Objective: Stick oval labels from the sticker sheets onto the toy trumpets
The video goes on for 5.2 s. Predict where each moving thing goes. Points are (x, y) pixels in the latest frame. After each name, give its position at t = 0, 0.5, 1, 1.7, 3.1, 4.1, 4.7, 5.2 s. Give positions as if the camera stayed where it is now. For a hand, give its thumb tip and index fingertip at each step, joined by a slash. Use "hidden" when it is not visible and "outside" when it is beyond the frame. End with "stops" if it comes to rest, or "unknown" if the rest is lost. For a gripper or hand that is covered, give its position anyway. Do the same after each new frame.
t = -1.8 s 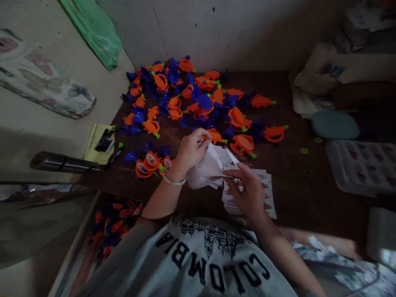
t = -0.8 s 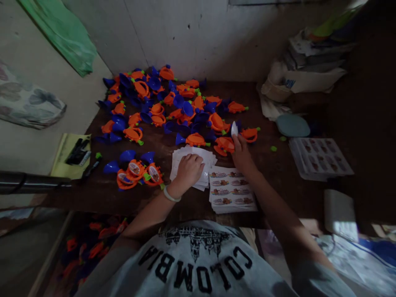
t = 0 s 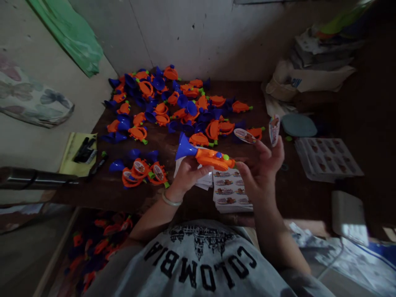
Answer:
orange and blue toy trumpet: (210, 158) (213, 167) (206, 162) (210, 164) (211, 162) (214, 151) (215, 158) (214, 154)
oval printed label: (245, 135) (227, 138) (249, 131) (217, 167) (217, 167) hidden hidden hidden
oval printed label: (274, 130) (245, 132) (278, 130) (253, 138) (259, 133) (217, 155) (214, 164) (213, 165)
left hand: (213, 167)/(212, 159) (224, 178)/(216, 154) (206, 163)/(206, 147) (217, 180)/(207, 153) (215, 175)/(209, 155) (209, 166)/(200, 144) (207, 173)/(203, 159) (208, 169)/(204, 162)
right hand: (236, 163)/(278, 136) (216, 171)/(250, 136) (228, 160)/(279, 135) (224, 165)/(259, 143) (226, 160)/(264, 140) (220, 188)/(224, 160) (222, 159)/(226, 158) (220, 161)/(224, 159)

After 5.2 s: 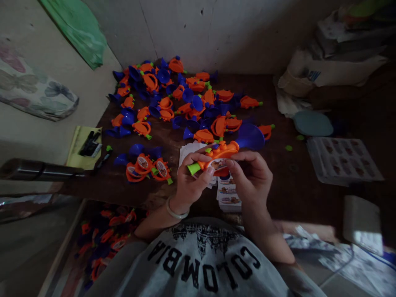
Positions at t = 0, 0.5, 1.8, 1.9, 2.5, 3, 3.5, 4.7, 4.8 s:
orange and blue toy trumpet: (221, 153) (219, 152) (132, 167) stops
sheet of printed oval stickers: (228, 193) (228, 193) (228, 193) (228, 193) (237, 188) (222, 174) (228, 165) (208, 166) (207, 164)
oval printed label: (219, 164) (218, 164) (131, 166) stops
left hand: (214, 169)/(209, 161) (215, 169)/(211, 165) (182, 178)/(185, 173) (192, 182)/(196, 178) (214, 188)/(219, 183) (213, 175)/(200, 150) (210, 180)/(211, 160) (193, 158)/(194, 160) (196, 161)/(199, 164)
right hand: (227, 161)/(231, 159) (225, 158)/(227, 158) (235, 198)/(226, 193) (236, 199)/(227, 196) (239, 207)/(227, 196) (250, 192)/(243, 178) (238, 178)/(241, 161) (223, 175)/(222, 158) (215, 170)/(217, 147)

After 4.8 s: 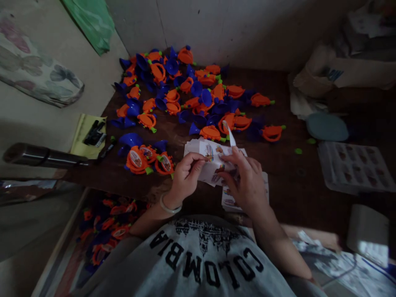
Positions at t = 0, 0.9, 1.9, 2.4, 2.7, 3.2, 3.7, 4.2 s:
orange and blue toy trumpet: (210, 133) (210, 133) (224, 175) (220, 159) stops
sheet of printed oval stickers: (217, 163) (243, 156) stops
oval printed label: (210, 158) (215, 193) (244, 138) (235, 167) (231, 164) (232, 162) (229, 165) (227, 163)
oval printed label: (230, 134) (215, 168) (288, 126) (286, 126) (280, 127) (284, 127) (294, 121) (314, 121)
left hand: (204, 159)/(206, 162) (193, 137)/(198, 124) (225, 195)/(228, 157) (225, 180)/(212, 151) (230, 180)/(216, 156) (228, 173)/(216, 153) (226, 171)/(216, 156) (223, 173)/(211, 153)
right hand: (223, 169)/(228, 145) (218, 194)/(222, 177) (249, 153)/(290, 132) (241, 162)/(293, 140) (234, 162)/(285, 140) (234, 160)/(285, 140) (243, 156)/(297, 136) (249, 151)/(307, 134)

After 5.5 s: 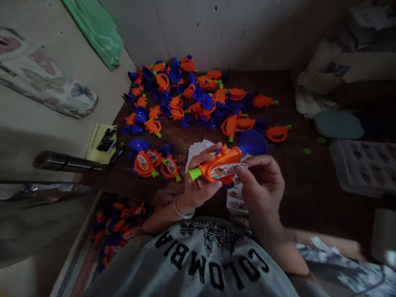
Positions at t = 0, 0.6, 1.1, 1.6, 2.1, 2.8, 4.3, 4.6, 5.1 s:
orange and blue toy trumpet: (222, 164) (223, 161) (223, 162) (218, 165) (162, 161) (161, 158) stops
sheet of printed oval stickers: (242, 157) (242, 157) (242, 157) (242, 157) (241, 169) (227, 168) (210, 157) (222, 154) (223, 164)
oval printed label: (226, 170) (226, 169) (225, 170) (220, 171) (185, 162) (161, 155) stops
oval printed label: hidden hidden hidden hidden hidden hidden hidden (242, 176) (234, 171)
oval printed label: hidden hidden hidden hidden hidden hidden (230, 165) (257, 184) (288, 93)
left hand: (221, 184)/(212, 160) (218, 175)/(214, 163) (218, 179)/(214, 167) (214, 182)/(211, 172) (174, 173)/(175, 157) (220, 176)/(223, 165) (202, 156)/(207, 151) (213, 153)/(215, 152) (215, 164)/(209, 145)
right hand: (236, 165)/(245, 166) (234, 165)/(243, 165) (234, 164)/(240, 163) (231, 160)/(288, 133) (249, 165)/(255, 155) (249, 158)/(257, 148) (230, 180)/(227, 180) (238, 180)/(245, 168) (274, 127)/(284, 106)

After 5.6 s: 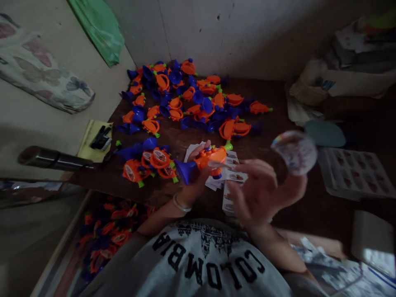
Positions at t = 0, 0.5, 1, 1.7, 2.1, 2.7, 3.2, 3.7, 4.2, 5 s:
orange and blue toy trumpet: (210, 160) (212, 166) (215, 164) (216, 163) (214, 164) (211, 163) (211, 164) (213, 164) (216, 163) (160, 151)
oval printed label: (295, 152) (271, 131) (275, 131) (280, 122) (304, 120) (205, 173) (214, 171) (217, 171) (219, 169) hidden
left hand: (212, 165)/(202, 146) (216, 181)/(208, 154) (214, 174)/(208, 152) (217, 178)/(210, 157) (214, 176)/(206, 154) (221, 184)/(208, 150) (211, 179)/(204, 151) (209, 179)/(207, 151) (215, 180)/(210, 157) (169, 167)/(160, 152)
right hand: (225, 182)/(273, 165) (224, 168)/(274, 148) (225, 166)/(274, 147) (229, 160)/(274, 139) (233, 155)/(287, 139) (206, 197)/(222, 175) (225, 166)/(232, 167) (224, 167)/(231, 168) (226, 163)/(229, 163) (233, 152)/(249, 137)

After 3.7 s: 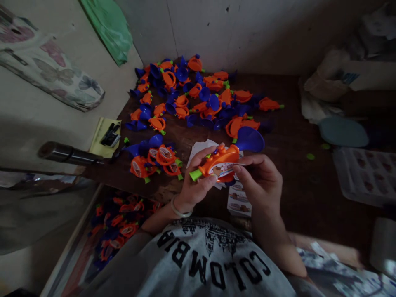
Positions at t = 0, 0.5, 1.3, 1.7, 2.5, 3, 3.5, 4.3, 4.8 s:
orange and blue toy trumpet: (220, 162) (223, 160) (166, 148) (145, 153) stops
sheet of printed oval stickers: (238, 168) (238, 168) (238, 168) (228, 163) (229, 172) (231, 183) (230, 179) (225, 185) (226, 179)
oval printed label: (223, 169) (225, 167) hidden hidden (146, 154) stops
oval printed label: hidden hidden hidden hidden hidden hidden hidden (239, 158) (240, 177)
left hand: (215, 177)/(214, 149) (221, 179)/(217, 155) (175, 164)/(166, 149) (165, 159)/(156, 147) unknown
right hand: (232, 165)/(238, 167) (233, 162)/(237, 162) (241, 150)/(258, 135) (233, 179)/(238, 155) (242, 199)/(228, 191) (236, 175)/(231, 168) (239, 180)/(229, 178) (233, 187)/(238, 170) (234, 191)/(230, 187)

